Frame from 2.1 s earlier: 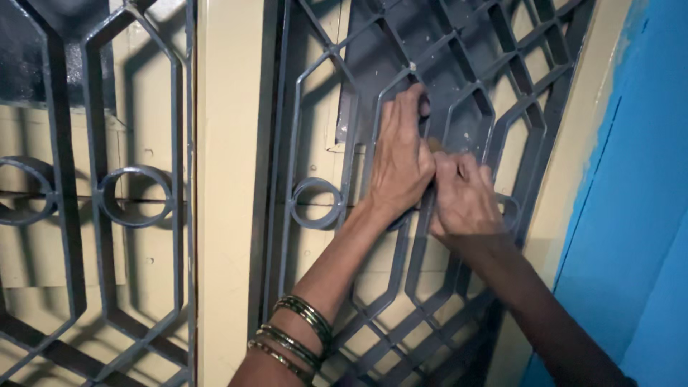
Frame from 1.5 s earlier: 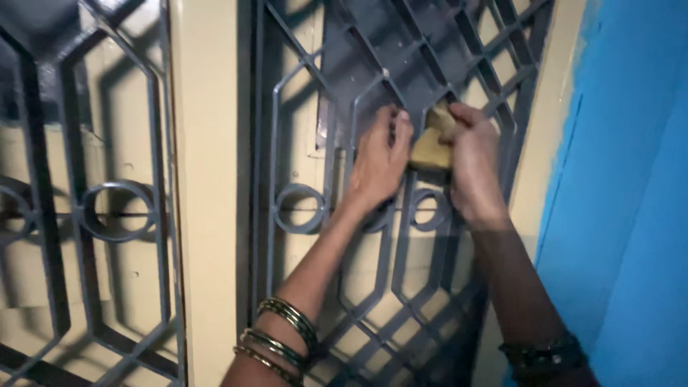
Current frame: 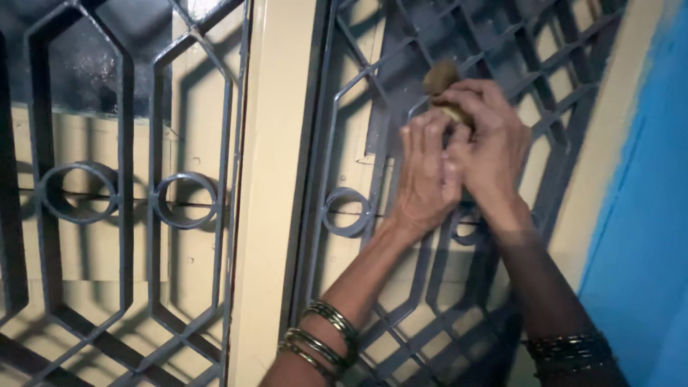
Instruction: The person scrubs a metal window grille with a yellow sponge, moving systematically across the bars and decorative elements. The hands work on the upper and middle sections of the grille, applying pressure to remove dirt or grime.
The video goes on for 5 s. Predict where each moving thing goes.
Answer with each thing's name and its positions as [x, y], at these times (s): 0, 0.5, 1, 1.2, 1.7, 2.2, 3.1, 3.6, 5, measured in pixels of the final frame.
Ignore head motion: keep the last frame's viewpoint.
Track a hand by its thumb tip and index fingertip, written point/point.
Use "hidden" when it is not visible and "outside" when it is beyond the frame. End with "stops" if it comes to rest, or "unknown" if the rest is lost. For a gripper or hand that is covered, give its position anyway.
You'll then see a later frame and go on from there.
yellow sponge: [447, 91] [465, 81] [452, 136] [447, 156] [430, 247] [412, 84] [399, 99] [389, 64] [406, 215]
left hand: [451, 159]/[453, 119] [422, 159]/[416, 97] [422, 160]/[426, 101] [426, 162]/[427, 106] [409, 151]/[400, 96] [371, 118]/[371, 96] [372, 117]/[374, 99] [358, 114]/[367, 93] [391, 157]/[385, 131]
right hand: [463, 124]/[445, 99] [452, 104]/[470, 75] [448, 155]/[460, 128] [445, 162]/[455, 128] [440, 251]/[436, 222] [419, 94]/[417, 56] [415, 120]/[398, 92] [388, 91]/[396, 71] [371, 243]/[371, 228]

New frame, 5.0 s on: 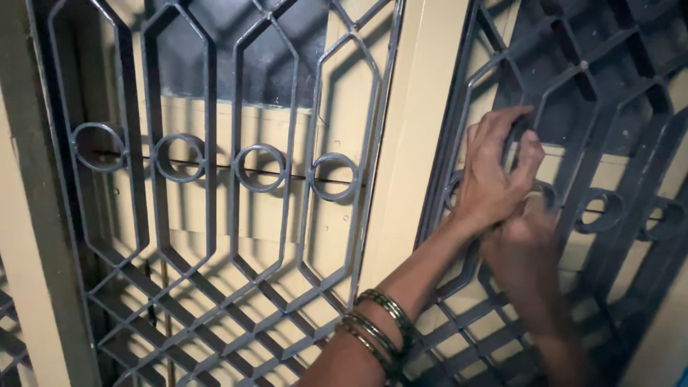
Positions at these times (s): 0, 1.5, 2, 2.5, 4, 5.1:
yellow sponge: [531, 198] [488, 74] [499, 50] [512, 23] [503, 17] [517, 22]
left hand: [531, 140]/[523, 115] [468, 96]/[472, 51] [449, 180]/[450, 159] [484, 94]/[494, 23] [485, 98]/[480, 64] [488, 109]/[509, 31]
right hand: [490, 224]/[492, 210] [477, 68]/[482, 56] [456, 202]/[463, 189] [517, 62]/[529, 14] [516, 38]/outside [521, 34]/outside

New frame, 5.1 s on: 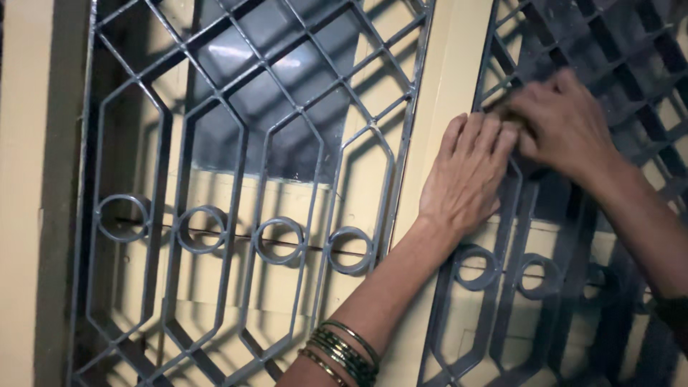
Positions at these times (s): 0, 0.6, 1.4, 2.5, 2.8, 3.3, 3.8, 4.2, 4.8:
yellow sponge: [510, 118] [537, 166] [533, 158] [567, 150] [588, 149] [554, 118] [563, 102] [578, 144] [574, 118]
left hand: [491, 189]/[507, 129] [484, 189]/[506, 121] [501, 166]/[498, 133] [538, 176]/[562, 126] [526, 181]/[559, 128] [524, 169]/[538, 111] [526, 170]/[535, 110] [521, 174]/[545, 111] [524, 165]/[541, 112]
right hand: [513, 127]/[515, 94] [545, 142]/[537, 137] [550, 173]/[542, 150] [572, 162]/[565, 134] [614, 146]/[582, 133] [561, 126]/[549, 102] [543, 111]/[566, 107] [598, 155]/[581, 129] [599, 157]/[577, 124]

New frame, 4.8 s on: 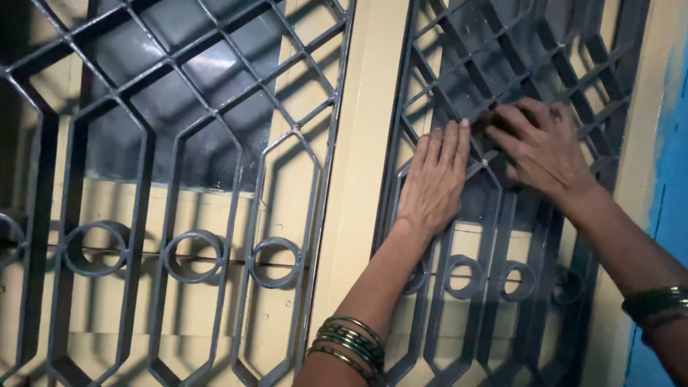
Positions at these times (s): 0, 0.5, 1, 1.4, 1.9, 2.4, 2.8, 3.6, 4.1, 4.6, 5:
yellow sponge: [492, 125] [496, 111] [514, 123] [519, 163] [541, 135] [521, 153] [542, 148] [563, 120] [552, 114] [545, 129] [540, 132]
left hand: [449, 169]/[460, 117] [450, 175]/[461, 118] [451, 174]/[462, 120] [448, 175]/[461, 121] [452, 174]/[463, 119] [448, 178]/[473, 122] [447, 175]/[471, 126] [505, 178]/[525, 122] [497, 175]/[524, 121] [500, 180]/[524, 122] [500, 169]/[525, 120]
right hand: [514, 161]/[495, 130] [484, 120]/[509, 103] [510, 133]/[527, 116] [513, 152]/[535, 148] [531, 142]/[543, 130] [537, 165]/[528, 141] [550, 177]/[537, 145] [556, 154]/[558, 136] [556, 148]/[554, 126] [537, 168]/[534, 138] [549, 159]/[533, 141]

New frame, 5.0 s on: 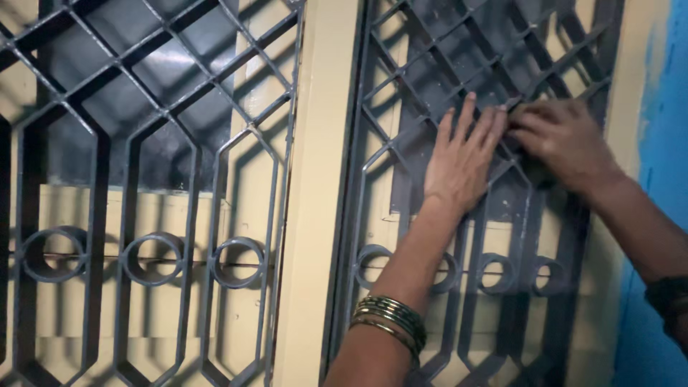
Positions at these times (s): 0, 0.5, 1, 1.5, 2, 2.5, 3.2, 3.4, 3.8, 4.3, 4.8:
yellow sponge: [520, 118] [522, 131] [546, 109] [573, 83] [535, 107] [600, 70] [550, 116] [564, 88] [537, 113] [629, 79] [611, 94]
left hand: [479, 159]/[500, 106] [483, 163]/[504, 104] [483, 166]/[501, 92] [490, 167]/[526, 99] [507, 162]/[516, 89] [506, 165]/[517, 93] [503, 168]/[518, 96] [507, 168]/[518, 94] [502, 167]/[530, 99] [550, 150]/[557, 89] [540, 157]/[546, 100]
right hand: [531, 146]/[513, 128] [527, 151]/[522, 131] [499, 115]/[496, 92] [568, 113]/[570, 82] [543, 120]/[534, 98] [615, 102]/[593, 76] [555, 135]/[552, 117] [580, 93]/[568, 82] [539, 128]/[534, 107] [610, 104]/[614, 79] [573, 106]/[581, 100]

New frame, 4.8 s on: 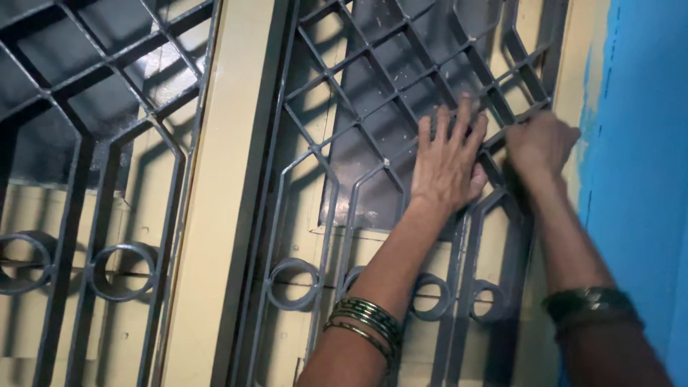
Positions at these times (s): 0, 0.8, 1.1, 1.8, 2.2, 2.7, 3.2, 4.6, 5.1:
yellow sponge: [546, 114] [525, 135] [536, 146] [531, 166] [482, 142] [489, 162] [465, 187] [449, 252] [430, 211]
left hand: [477, 174]/[481, 114] [471, 181]/[480, 111] [472, 180]/[482, 111] [467, 177]/[479, 109] [470, 177]/[473, 108] [472, 167]/[476, 112] [458, 192]/[466, 154] [429, 233]/[442, 176] [410, 216]/[415, 160]
right hand: [515, 126]/[524, 121] [523, 165]/[527, 138] [545, 164]/[548, 141] [535, 176]/[538, 148] [483, 166]/[483, 126] [484, 169]/[480, 146] [461, 224]/[459, 189] [456, 272]/[450, 246] [432, 227]/[435, 195]

